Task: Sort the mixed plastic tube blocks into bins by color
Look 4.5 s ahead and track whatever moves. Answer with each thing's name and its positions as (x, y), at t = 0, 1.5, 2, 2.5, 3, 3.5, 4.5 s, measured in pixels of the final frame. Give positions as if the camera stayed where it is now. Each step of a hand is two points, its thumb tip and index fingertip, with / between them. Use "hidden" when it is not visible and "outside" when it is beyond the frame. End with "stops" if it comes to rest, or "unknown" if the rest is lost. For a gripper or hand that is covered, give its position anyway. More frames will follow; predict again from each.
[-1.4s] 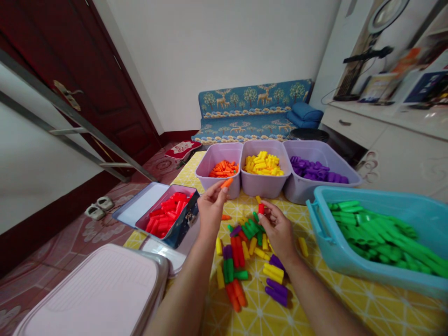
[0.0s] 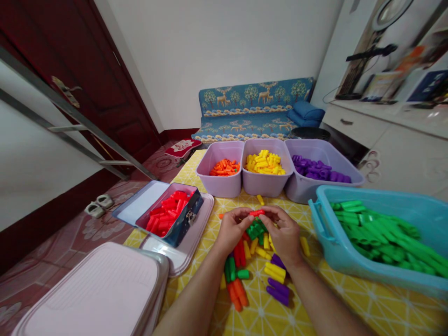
orange tube block: (221, 216) (233, 214) (251, 217) (256, 216) (224, 175) hidden hidden
left hand: (256, 217)/(255, 214) (239, 218)/(238, 213) (249, 212)/(247, 215) (254, 218)/(250, 216) (222, 181)/(220, 177) (244, 209)/(241, 194) (248, 216)/(252, 209)
right hand: (261, 215)/(262, 210) (263, 213)/(260, 208) (254, 219)/(253, 214) (254, 220)/(253, 215) (256, 218)/(254, 211) (257, 216)/(255, 211) (251, 220)/(249, 208)

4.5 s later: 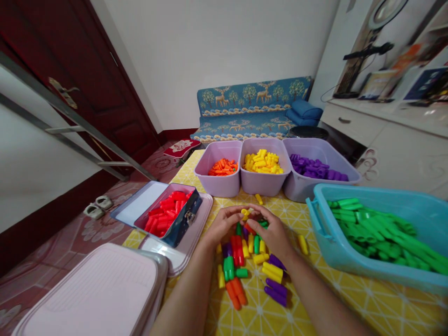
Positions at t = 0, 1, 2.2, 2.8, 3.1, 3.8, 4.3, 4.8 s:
green tube block: hidden hidden hidden (260, 225) (260, 225) (250, 209) (251, 211) (309, 184)
left hand: (246, 216)/(250, 208) (254, 218)/(254, 205) (239, 199)/(242, 185) (240, 211)/(244, 192) (242, 248)/(247, 225) (246, 223)/(250, 222) (246, 218)/(251, 207) (231, 199)/(229, 176)
right hand: (250, 219)/(247, 207) (256, 211)/(255, 201) (261, 227)/(255, 225) (266, 202)/(264, 194) (266, 243)/(264, 227) (246, 216)/(246, 222) (253, 217)/(247, 213) (311, 194)/(310, 185)

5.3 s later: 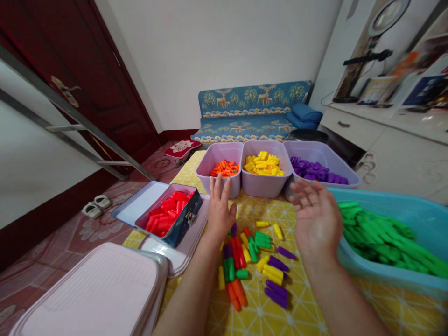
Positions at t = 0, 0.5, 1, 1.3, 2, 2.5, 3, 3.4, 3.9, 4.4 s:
bunch of green tube blocks: (263, 241) (263, 241) (263, 241) (259, 238) (333, 188) hidden hidden hidden hidden hidden
green tube block: hidden hidden hidden hidden (252, 245) (252, 245) (251, 234) (257, 227) (255, 230) hidden
left hand: (232, 202)/(234, 183) (256, 229)/(259, 219) (251, 215)/(247, 221) (247, 210)/(246, 215) (235, 205)/(238, 189) (232, 205)/(240, 204) (237, 213)/(243, 212) (249, 222)/(250, 218) (248, 223)/(249, 220) (243, 216)/(245, 214)
right hand: (320, 191)/(309, 184) (261, 226)/(257, 223) (257, 227)/(259, 226) (256, 244)/(253, 234) (331, 190)/(320, 186) (264, 206)/(261, 203) (248, 236)/(241, 228) (252, 227)/(245, 219) (249, 227)/(245, 223) (247, 246)/(236, 235)

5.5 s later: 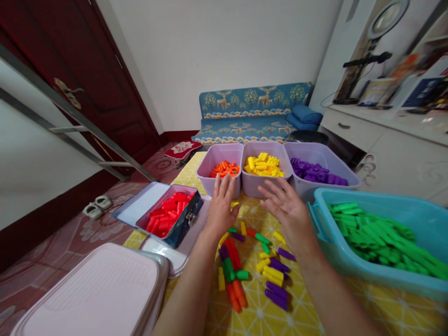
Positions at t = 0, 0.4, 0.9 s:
yellow tube block: (234, 203) (234, 203) (236, 214)
left hand: (236, 204)/(237, 178) (231, 210)/(239, 199) (239, 217)/(244, 216)
right hand: (266, 200)/(271, 179) (247, 232)/(238, 220) (246, 235)/(249, 233)

